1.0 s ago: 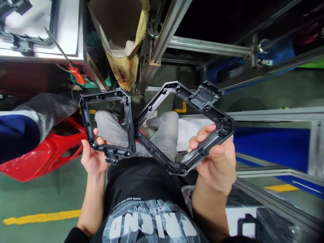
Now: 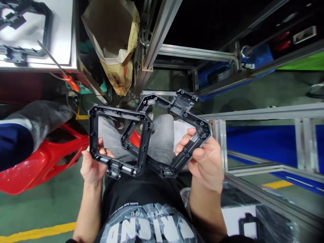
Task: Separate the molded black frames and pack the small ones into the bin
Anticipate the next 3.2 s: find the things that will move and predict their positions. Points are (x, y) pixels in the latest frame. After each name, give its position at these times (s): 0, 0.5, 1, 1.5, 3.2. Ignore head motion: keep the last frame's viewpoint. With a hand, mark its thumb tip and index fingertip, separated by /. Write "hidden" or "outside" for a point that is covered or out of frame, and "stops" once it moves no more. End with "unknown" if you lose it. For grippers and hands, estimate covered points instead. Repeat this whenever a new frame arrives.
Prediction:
black molded plastic frame: (120, 140) (122, 144) (134, 142) (145, 141) (144, 141)
black molded plastic frame: (167, 135) (160, 141) (153, 143) (152, 140) (147, 137)
left hand: (81, 147)/(97, 141) (73, 145)/(97, 142) (90, 154)/(108, 141) (114, 155)/(119, 144) (116, 164)/(132, 148)
right hand: (194, 150)/(188, 131) (190, 147)/(180, 130) (179, 144)/(170, 129) (170, 143)/(165, 132) (158, 130)/(153, 125)

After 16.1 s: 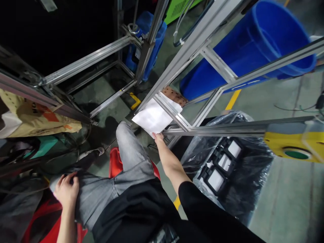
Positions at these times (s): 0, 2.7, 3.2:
black molded plastic frame: hidden (251, 180) (165, 170)
black molded plastic frame: hidden (252, 185) (171, 174)
white paper sheet: (154, 116) (163, 123) (163, 123)
left hand: (75, 175)/(75, 173) (111, 162)/(112, 156) (146, 180)/(148, 167)
right hand: (158, 128)/(157, 130) (248, 180)/(254, 172) (187, 189)/(181, 166)

